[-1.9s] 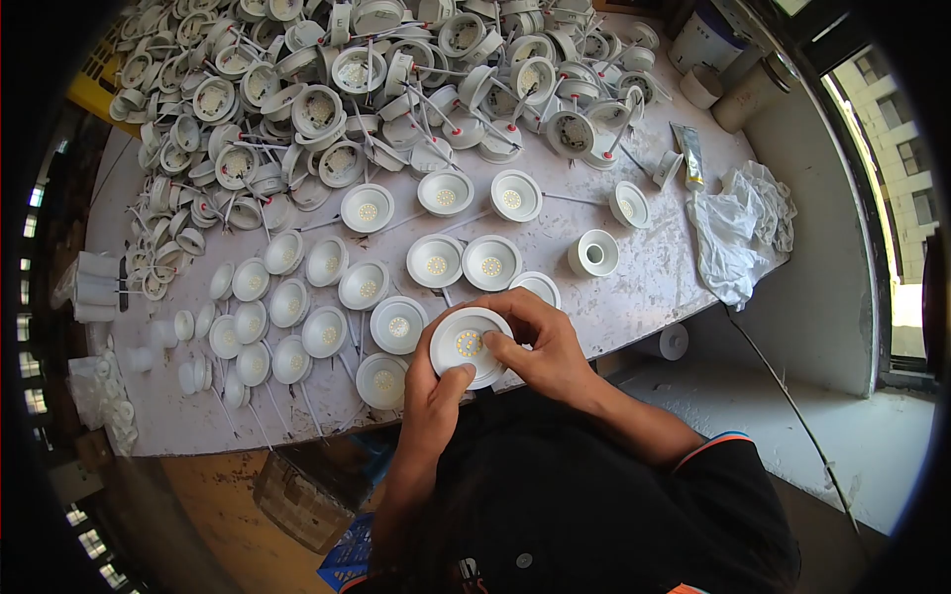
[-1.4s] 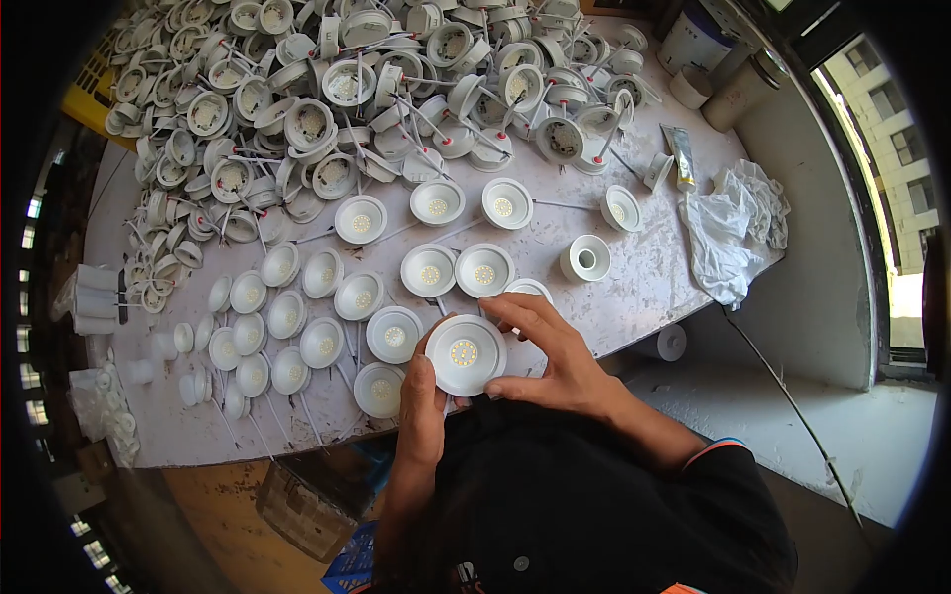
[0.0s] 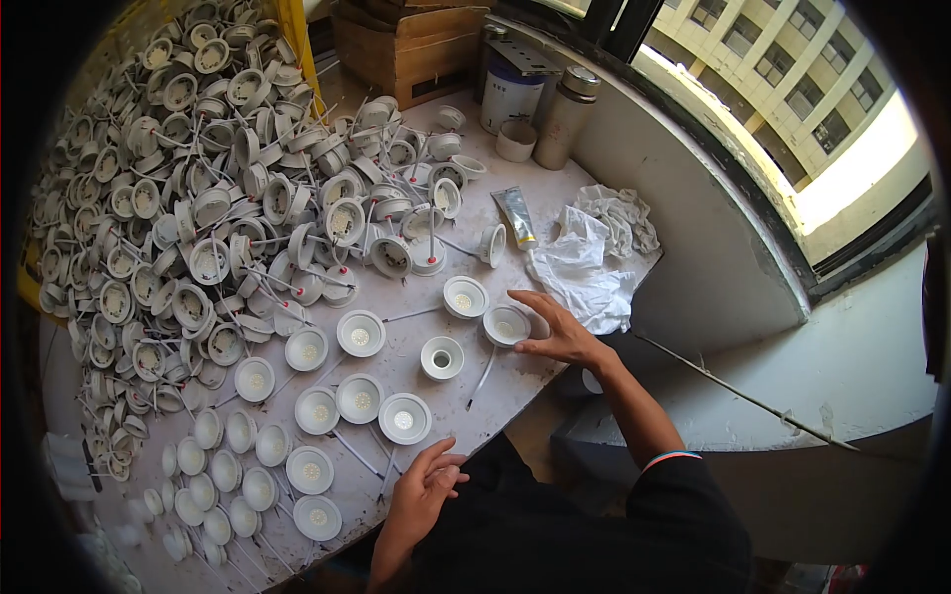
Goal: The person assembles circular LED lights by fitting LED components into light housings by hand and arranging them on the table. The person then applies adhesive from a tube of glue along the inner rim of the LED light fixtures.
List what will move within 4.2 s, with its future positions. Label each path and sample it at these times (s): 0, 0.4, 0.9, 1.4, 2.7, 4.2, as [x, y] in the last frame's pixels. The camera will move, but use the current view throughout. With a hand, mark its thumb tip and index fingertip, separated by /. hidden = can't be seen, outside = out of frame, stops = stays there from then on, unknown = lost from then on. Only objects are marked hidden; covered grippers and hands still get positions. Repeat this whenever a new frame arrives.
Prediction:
white round LED housing with wire: [493, 245] [491, 249] [534, 214] [360, 486] [357, 481] [366, 481]
white plastic reflector cup: [441, 356] [441, 356] [441, 356] [441, 356] [441, 359] [381, 472]
left hand: [453, 468]/[450, 442] [440, 474]/[438, 447] [412, 477]/[410, 448] [388, 529]/[321, 485] [326, 489]/[356, 474] [317, 490]/[349, 456]
right hand: [516, 352]/[510, 294] [491, 276]/[482, 223] [520, 240]/[537, 179] [377, 531]/[302, 478] [425, 392]/[406, 342] [391, 498]/[339, 455]

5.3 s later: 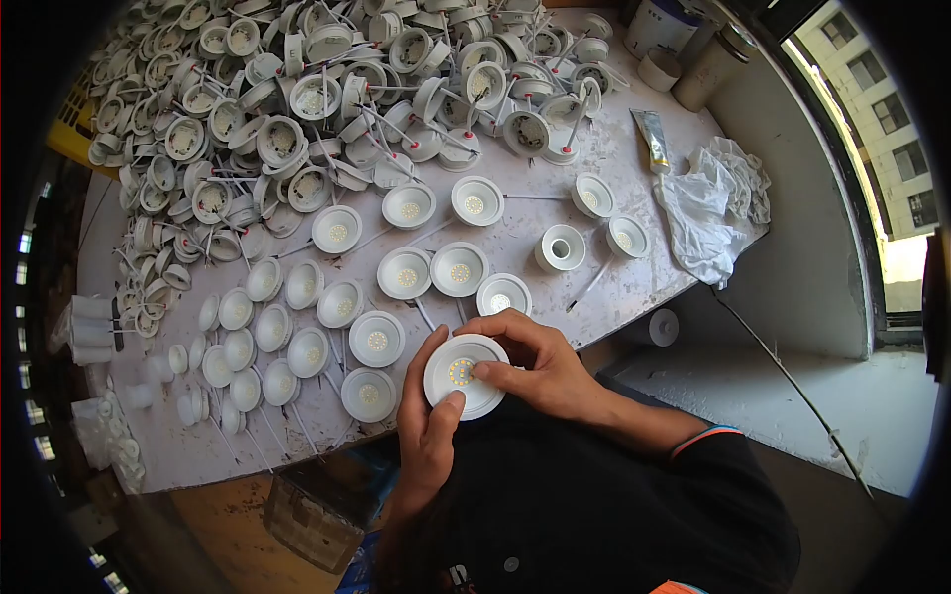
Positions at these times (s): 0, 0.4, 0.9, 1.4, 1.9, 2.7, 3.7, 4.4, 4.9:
white round LED housing with wire: [465, 376] [466, 372] [461, 373] [450, 374] [456, 374] [382, 384] [270, 423] stops
white plastic reflector cup: [465, 374] [465, 370] [459, 371] [450, 372] [455, 372] [381, 384] [269, 423] stops
left hand: [450, 398]/[443, 335] [459, 392]/[441, 331] [449, 386]/[437, 331] [424, 385]/[427, 331] [441, 386]/[434, 333] [362, 394]/[366, 360] [265, 435]/[258, 429] [254, 444]/[244, 436] [248, 431]/[237, 413]
right hand: [480, 368]/[465, 336] [475, 361]/[463, 332] [472, 360]/[458, 333] [469, 363]/[456, 335] [471, 360]/[458, 337] [457, 353]/[442, 335] [457, 352]/[443, 332] [581, 177]/[578, 156] [558, 143]/[559, 124]

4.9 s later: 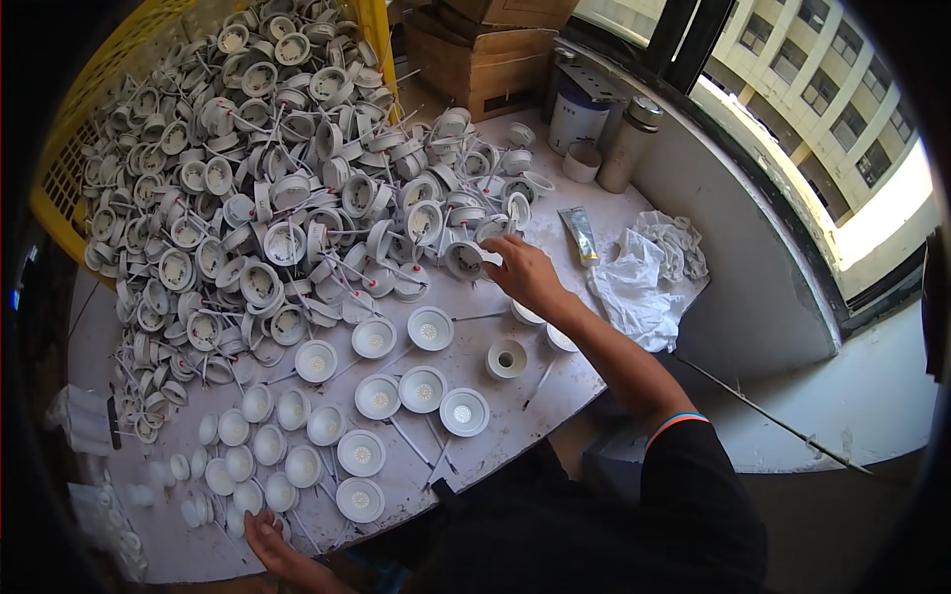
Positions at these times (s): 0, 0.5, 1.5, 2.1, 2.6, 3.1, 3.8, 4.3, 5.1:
white round LED housing with wire: [465, 260] [472, 237] [427, 525] [410, 476] [382, 477] [382, 475] [393, 474] [400, 471] [403, 479]
white plastic reflector cup: [507, 359] [507, 359] [507, 359] [507, 359] [507, 359] [507, 356] [506, 354] [405, 468] [403, 478]
left hand: [258, 529]/[246, 514] [286, 528]/[280, 510] [421, 555]/[417, 524] [404, 492]/[391, 459] [332, 477]/[374, 443] [331, 475]/[372, 442] [345, 476]/[387, 449] [356, 482]/[387, 453] [389, 495]/[389, 463]
right hand: [487, 269]/[487, 252] [484, 231]/[482, 219] [413, 518]/[381, 487] [411, 465]/[384, 449] [493, 382]/[484, 348] [512, 381]/[500, 339] [511, 374]/[506, 339] [430, 495]/[383, 453] [413, 467]/[394, 441]

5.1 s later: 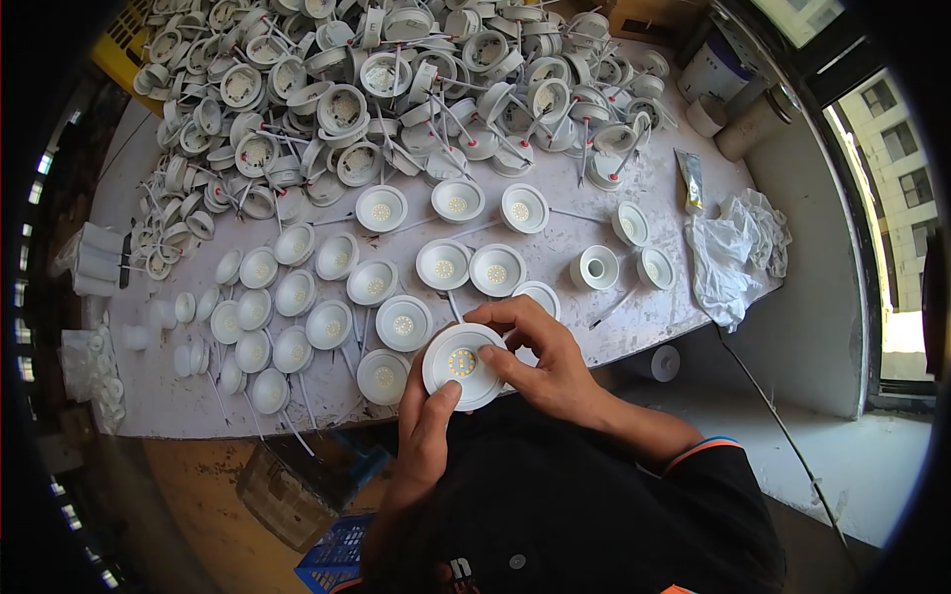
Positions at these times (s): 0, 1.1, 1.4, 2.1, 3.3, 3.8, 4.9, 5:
white round LED housing with wire: [464, 367] [462, 368] [460, 369] [453, 383] [446, 364] [432, 350] [441, 372] [441, 372]
white plastic reflector cup: [464, 365] [460, 367] [459, 367] [453, 382] [444, 363] [431, 350] [439, 370] [439, 370]
left hand: [445, 383]/[451, 343] [459, 385]/[447, 329] [417, 363]/[449, 328] [386, 377]/[439, 339] [388, 378]/[427, 319] [414, 395]/[393, 311] [393, 417]/[406, 318] [389, 415]/[408, 317]
right hand: [488, 355]/[474, 317] [475, 357]/[461, 326] [472, 360]/[458, 328] [478, 388]/[453, 339] [450, 372]/[440, 301] [475, 349]/[466, 304] [504, 382]/[464, 374] [508, 379]/[470, 371]

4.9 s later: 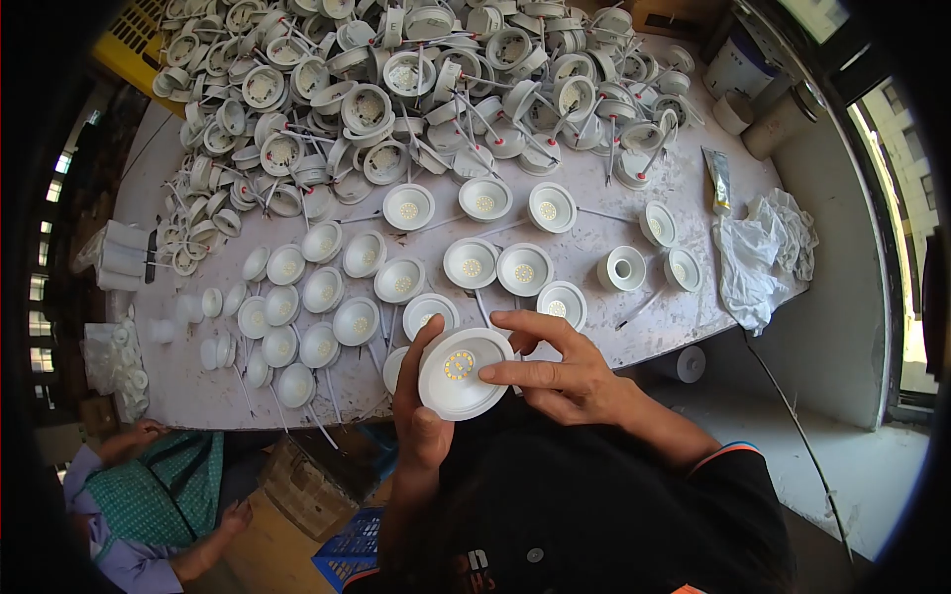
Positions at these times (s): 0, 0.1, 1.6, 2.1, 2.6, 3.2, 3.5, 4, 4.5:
left hand: [416, 417]/[432, 318] [412, 415]/[434, 318] [440, 354]/[467, 321] [451, 379]/[455, 326] [453, 378]/[453, 323] [455, 372]/[450, 309] [443, 366]/[446, 313] [444, 362]/[445, 307] [452, 361]/[449, 308]
right hand: [528, 383]/[488, 376] [532, 381]/[493, 374] [468, 416]/[492, 301] [465, 420]/[483, 319] [469, 419]/[483, 332] [473, 420]/[494, 325] [470, 423]/[484, 325] [469, 418]/[475, 326] [468, 416]/[489, 312]

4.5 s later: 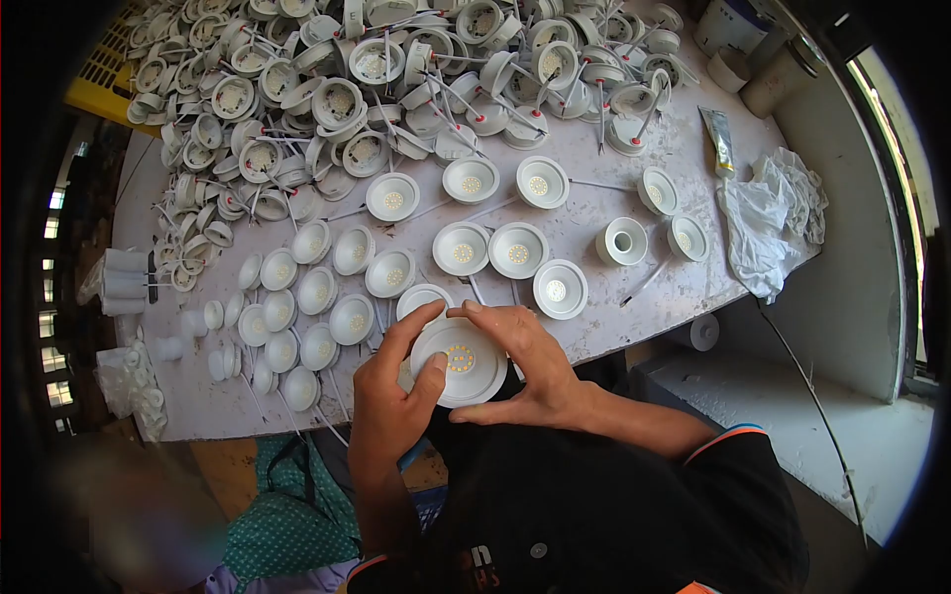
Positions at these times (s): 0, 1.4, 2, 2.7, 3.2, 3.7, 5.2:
white round LED housing with wire: [458, 361] [303, 414] [297, 420] [283, 416] [293, 420] [271, 441] hidden
white plastic reflector cup: [458, 361] [302, 414] [297, 419] [283, 416] [293, 420] [271, 442] hidden
left hand: [438, 359]/[431, 304] [312, 443]/[281, 398] [304, 445]/[290, 407] [275, 437]/[292, 414] [273, 444]/[303, 424] [254, 476]/[269, 434] outside
right hand: [461, 415]/[468, 308] [360, 445]/[303, 422] [341, 446]/[297, 426] [344, 451]/[285, 426] [340, 440]/[298, 419] [355, 454]/[323, 438] [674, 342]/[671, 318]

